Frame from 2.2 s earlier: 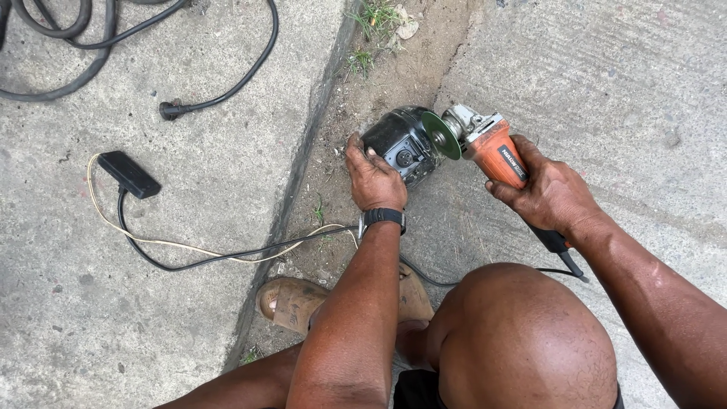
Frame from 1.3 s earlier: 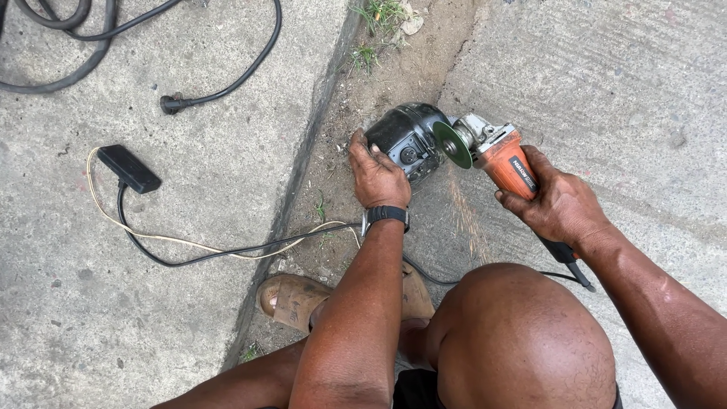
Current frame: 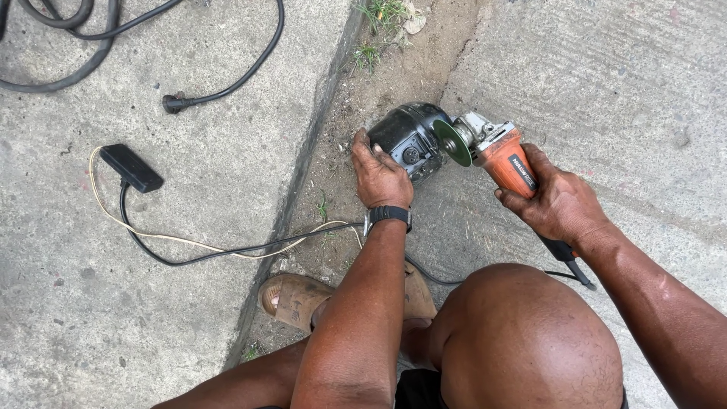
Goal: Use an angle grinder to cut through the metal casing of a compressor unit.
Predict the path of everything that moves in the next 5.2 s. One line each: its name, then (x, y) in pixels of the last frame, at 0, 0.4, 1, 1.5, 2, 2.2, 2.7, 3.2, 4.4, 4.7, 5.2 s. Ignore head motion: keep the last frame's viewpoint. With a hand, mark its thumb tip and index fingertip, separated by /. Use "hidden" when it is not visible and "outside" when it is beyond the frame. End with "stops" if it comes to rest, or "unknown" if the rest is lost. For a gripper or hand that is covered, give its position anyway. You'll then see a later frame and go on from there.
orange angle grinder: (507, 164) (508, 166) (509, 170) (510, 173) (512, 177) (509, 175) (512, 180) (517, 186) (510, 147) (508, 146) (504, 141)
left hand: (376, 149)/(362, 130) (375, 148)/(361, 129) (376, 150)/(361, 130) (376, 150)/(361, 130) (376, 150)/(361, 131) (376, 149)/(360, 130) (376, 149)/(361, 130) (375, 150)/(361, 130) (385, 157)/(373, 141) stops
right hand: (501, 195)/(524, 144) (502, 197)/(525, 148) (505, 203)/(523, 155) (507, 206)/(526, 155) (508, 209)/(527, 159) (505, 206)/(525, 156) (508, 211)/(528, 163) (511, 215)/(536, 166) (506, 180)/(524, 131) (504, 180)/(520, 133) (500, 176)/(519, 129)

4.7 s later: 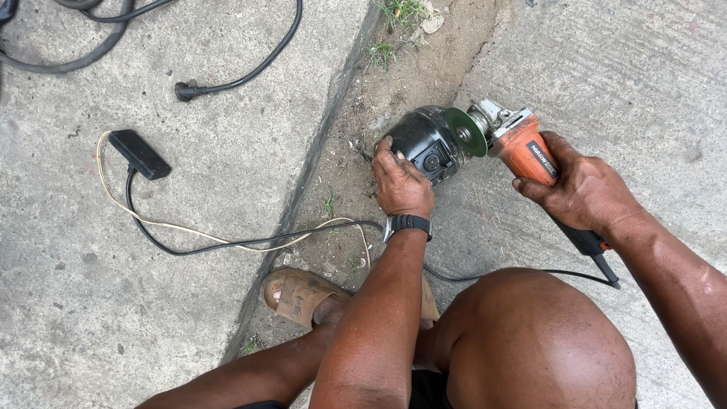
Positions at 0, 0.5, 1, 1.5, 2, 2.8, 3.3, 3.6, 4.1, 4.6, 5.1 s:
orange angle grinder: (524, 151) (521, 147) (521, 148) (520, 149) (518, 146) (523, 150) (521, 150) (525, 161) (523, 151) (522, 149) (556, 204)
right hand: (519, 185)/(537, 139) (515, 181)/(536, 135) (515, 182)/(538, 133) (516, 183)/(540, 133) (512, 180)/(537, 133) (518, 186)/(541, 134) (517, 186)/(537, 140) (521, 195)/(540, 149) (519, 185)/(539, 135) (517, 184)/(538, 136) (546, 233)/(576, 186)

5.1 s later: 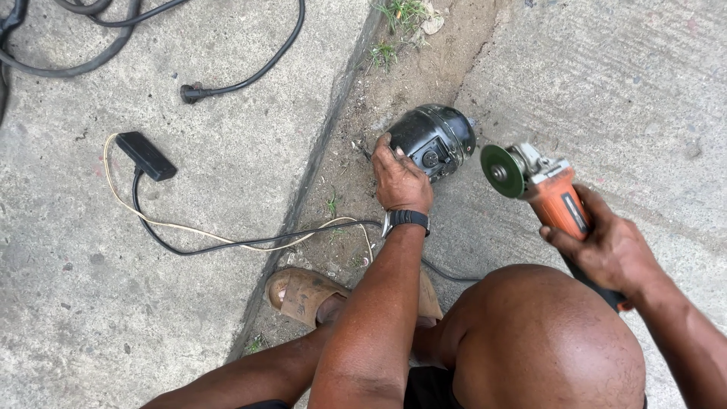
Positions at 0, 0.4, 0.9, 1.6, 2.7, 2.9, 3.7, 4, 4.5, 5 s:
orange angle grinder: (556, 201) (599, 279) (572, 257) (587, 262) (525, 206) (516, 194) (495, 175) (493, 170) (491, 159) (485, 152)
black compressor unit: (431, 143) (453, 192) (454, 200) (442, 195) (393, 167) (390, 161) stops
left hand: (399, 153)/(385, 135) (469, 265)/(459, 236) (409, 200)/(379, 187) (407, 171)/(399, 170) (385, 189)/(368, 159) (375, 181)/(360, 151) (366, 174)/(354, 147) (368, 173)/(355, 148) stops
right hand: (546, 230)/(575, 183) (616, 334)/(624, 296) (570, 280)/(597, 242) (603, 319)/(621, 273) (519, 236)/(539, 187) (513, 223)/(526, 175) (496, 205)/(502, 152) (493, 201)/(500, 151) (492, 193)/(496, 142) (487, 187)/(492, 135)

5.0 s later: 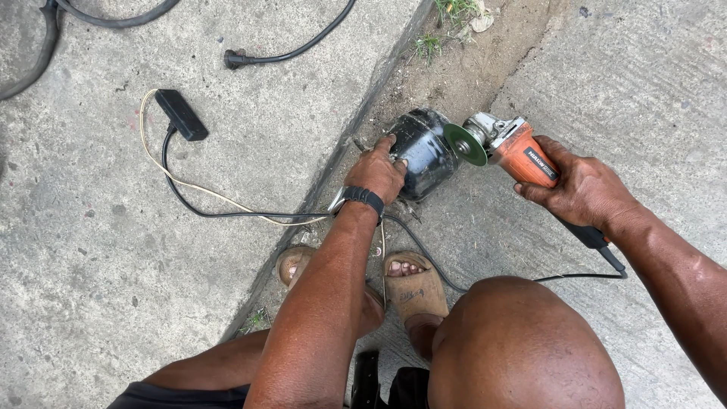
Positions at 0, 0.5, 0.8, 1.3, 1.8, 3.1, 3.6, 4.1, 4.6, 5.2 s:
orange angle grinder: (524, 156) (520, 147) (516, 141) (517, 141) (552, 184) (532, 174) (529, 168) (522, 150) (521, 145) (515, 139)
left hand: (404, 162)/(393, 137) (406, 164)/(396, 139) (408, 167)/(397, 141) (410, 167)/(397, 140) (420, 182)/(406, 150) (397, 161)/(386, 134) (399, 160)/(389, 137) (402, 161)/(391, 137) (404, 162)/(393, 137) (410, 166)/(393, 139)
right hand: (522, 191)/(532, 141) (517, 182)/(530, 130) (514, 177)/(527, 125) (515, 176)/(525, 124) (550, 215)/(562, 166) (531, 205)/(541, 156) (527, 199)/(534, 151) (521, 184)/(529, 133) (518, 179)/(527, 127) (512, 171)/(524, 119)

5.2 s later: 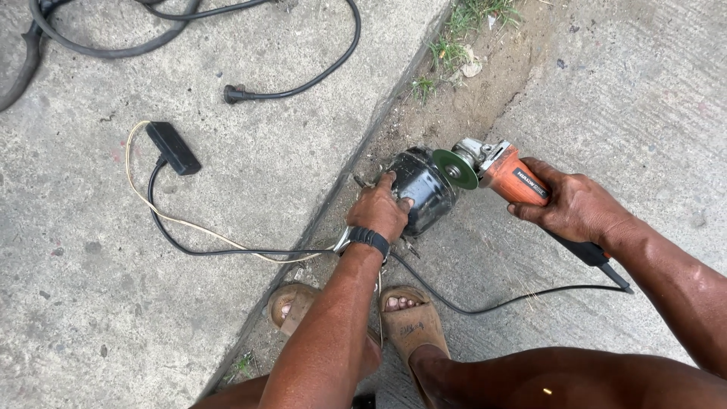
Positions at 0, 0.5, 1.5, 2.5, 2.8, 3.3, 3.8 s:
orange angle grinder: (513, 180) (513, 181) (511, 181) (512, 183) (515, 181) (521, 195) (529, 245)
right hand: (513, 210)/(519, 161) (513, 212)/(520, 162) (510, 212)/(522, 165) (511, 214)/(522, 168) (512, 213)/(523, 166) (517, 224)/(530, 179) (520, 268)/(540, 227)

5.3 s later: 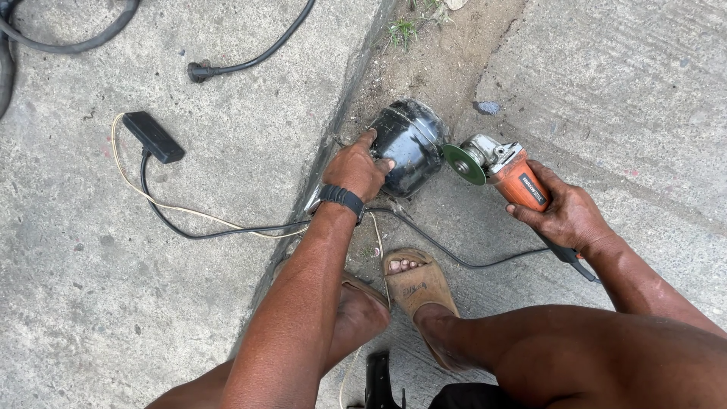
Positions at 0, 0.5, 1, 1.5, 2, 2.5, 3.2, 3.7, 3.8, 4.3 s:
orange angle grinder: (518, 183) (517, 173) (518, 162) (515, 154) (511, 147) (517, 154) (513, 149) (517, 154) stops
right hand: (514, 210)/(527, 161) (514, 203)/(525, 151) (516, 194)/(525, 140) (513, 186)/(522, 131) (508, 180)/(519, 122) (514, 187)/(523, 131) (510, 183)/(519, 125) (515, 187)/(522, 132) (511, 182)/(520, 127) (515, 187)/(519, 131)

